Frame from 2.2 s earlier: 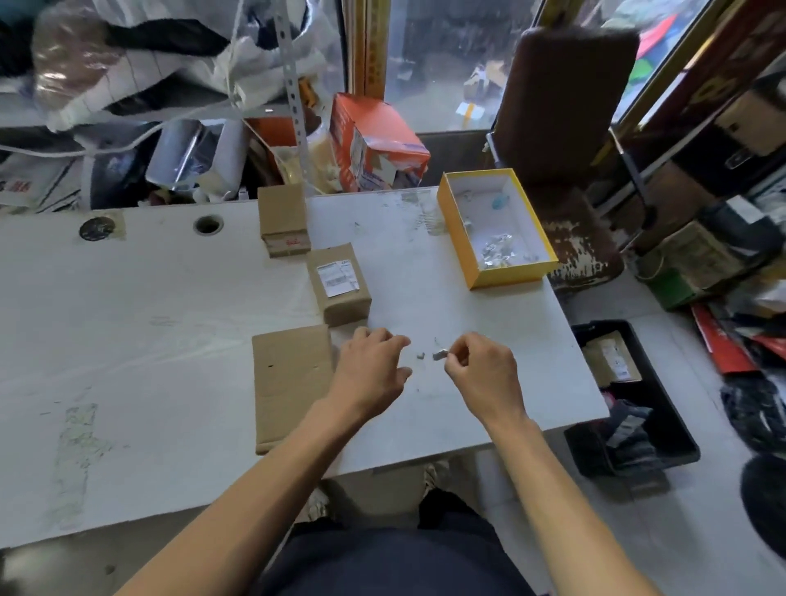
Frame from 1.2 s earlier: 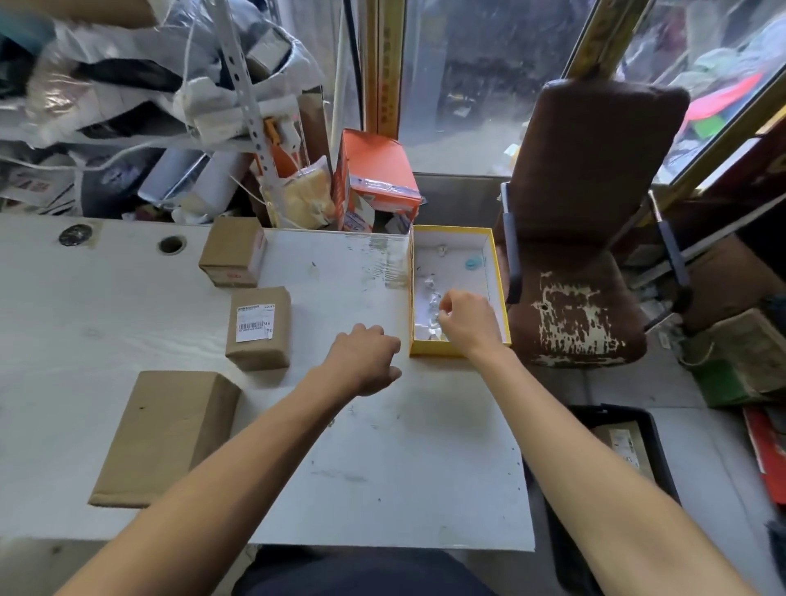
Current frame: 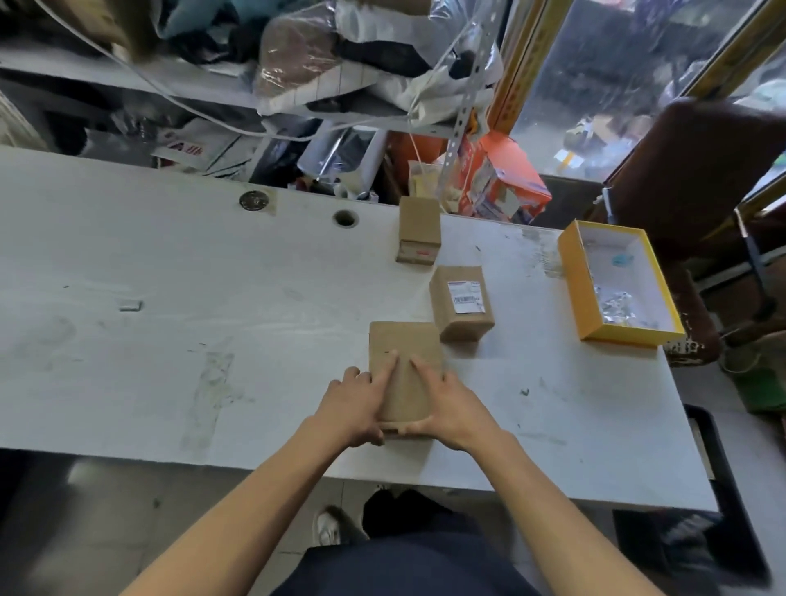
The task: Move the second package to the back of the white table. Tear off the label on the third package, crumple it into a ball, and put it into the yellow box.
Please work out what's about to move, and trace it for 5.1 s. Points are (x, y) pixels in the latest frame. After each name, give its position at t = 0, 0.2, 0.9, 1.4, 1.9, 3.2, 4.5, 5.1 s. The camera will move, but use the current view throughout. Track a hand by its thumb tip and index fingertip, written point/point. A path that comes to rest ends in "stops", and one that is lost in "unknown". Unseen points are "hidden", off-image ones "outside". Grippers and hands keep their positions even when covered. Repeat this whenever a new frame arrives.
large cardboard box: (404, 372) (380, 332) (353, 222) (352, 218) (352, 228) stops
medium cardboard box: (463, 302) (463, 302) (463, 302) (463, 302) (459, 302) (408, 389) stops
white barcode shipping label: (465, 296) (465, 296) (465, 296) (465, 297) (465, 298) (409, 389) stops
left hand: (384, 436)/(393, 348) (360, 382)/(366, 302) (330, 240)/(340, 199) (368, 257)/(380, 221) (464, 334)/(456, 263) (401, 432)/(398, 347) stops
right hand: (395, 426)/(414, 353) (372, 377)/(388, 311) (346, 243)/(360, 206) (411, 248)/(417, 227) (461, 326)/(473, 283) (428, 375)/(422, 370) stops

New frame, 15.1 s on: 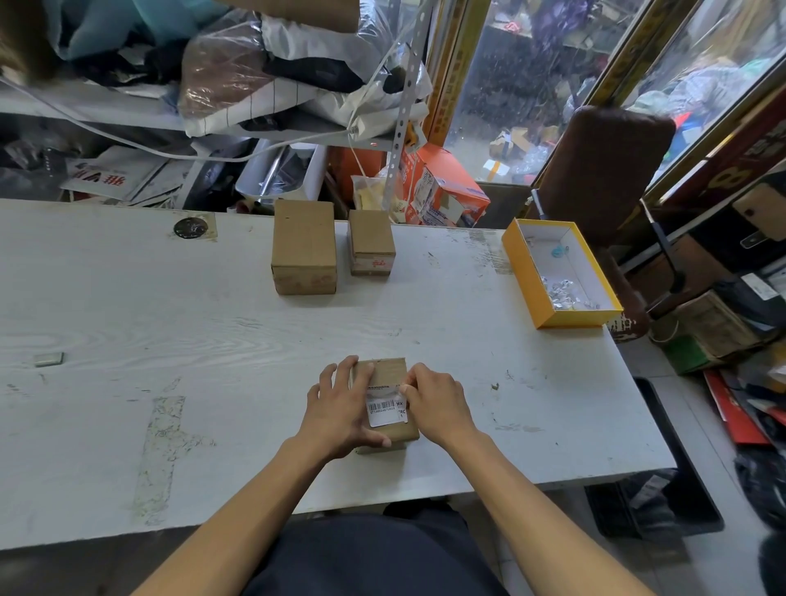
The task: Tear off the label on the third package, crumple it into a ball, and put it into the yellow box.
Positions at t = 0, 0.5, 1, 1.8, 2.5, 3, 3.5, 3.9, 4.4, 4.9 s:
white barcode shipping label: (387, 407) (386, 407) (386, 406) (388, 408) (397, 382) (413, 335) (408, 327) (395, 317) (420, 363) (430, 359)
left hand: (391, 443)/(370, 363) (390, 443)/(370, 362) (392, 443)/(371, 362) (391, 443)/(370, 363) (391, 443)/(371, 363) (388, 426)/(355, 355) (397, 429)/(364, 360) (382, 363)/(359, 364) (398, 451)/(380, 386) (394, 447)/(381, 392)
right hand: (406, 379)/(410, 384) (408, 380)/(410, 384) (410, 382)/(411, 388) (412, 381)/(412, 390) (421, 365)/(423, 375) (379, 426)/(418, 347) (389, 414)/(414, 337) (384, 367)/(407, 321) (399, 426)/(429, 369) (394, 448)/(433, 369)

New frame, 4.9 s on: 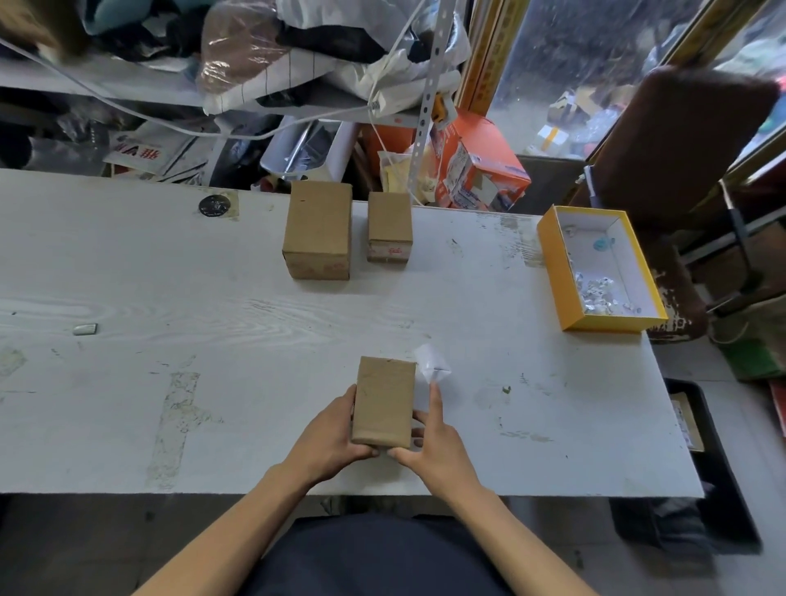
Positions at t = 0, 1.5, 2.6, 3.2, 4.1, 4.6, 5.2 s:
white barcode shipping label: (431, 362) (420, 339) (360, 431) (364, 433) (367, 421) (396, 414) (532, 384)
left hand: (384, 450)/(378, 391) (371, 406)/(350, 394) (362, 428)/(350, 434) (367, 429)/(353, 434) (363, 418)/(376, 416) (391, 417)/(394, 416) (527, 385)/(539, 380)
right hand: (385, 449)/(433, 373) (411, 382)/(422, 348) (363, 430)/(358, 436) (368, 426)/(382, 432) (375, 422)/(374, 421) (398, 410)/(405, 419) (533, 383)/(545, 389)

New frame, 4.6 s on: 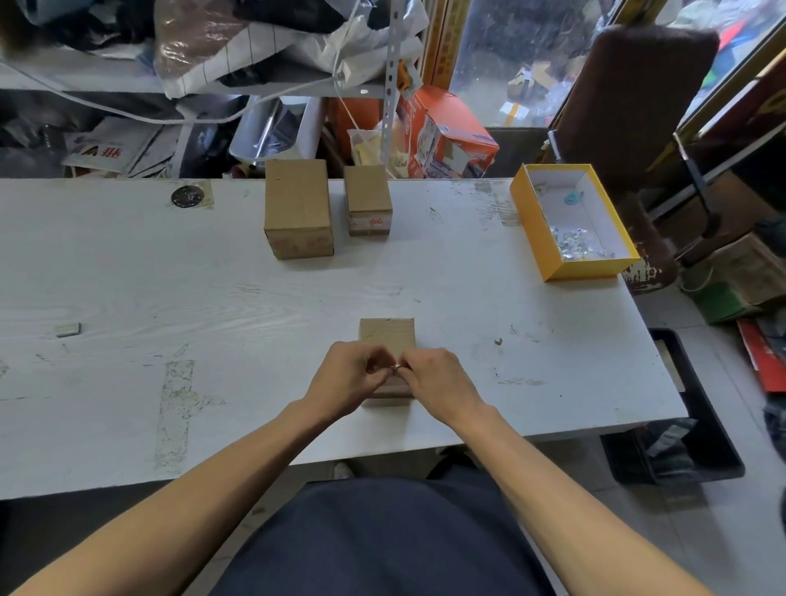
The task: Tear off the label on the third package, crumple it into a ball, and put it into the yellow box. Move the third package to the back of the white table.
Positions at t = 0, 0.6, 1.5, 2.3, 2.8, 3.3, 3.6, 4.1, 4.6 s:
white barcode shipping label: (397, 367) (521, 326) (587, 261) (588, 236) (590, 238) hidden hidden hidden hidden
left hand: (392, 370)/(395, 369) (517, 328)/(528, 321) (577, 269)/(582, 258) (580, 252)/(574, 246) (584, 257)/(570, 241) (583, 265)/(558, 234) (579, 268)/(553, 238) (509, 300)/(497, 263) (391, 387)/(373, 326)
right hand: (398, 363)/(405, 372) (523, 325)/(534, 329) (590, 260)/(593, 266) (591, 233)/(597, 239) (591, 236)/(594, 240) (597, 233)/(590, 239) (599, 238)/(586, 238) (530, 281)/(518, 276) (407, 375)/(407, 334)

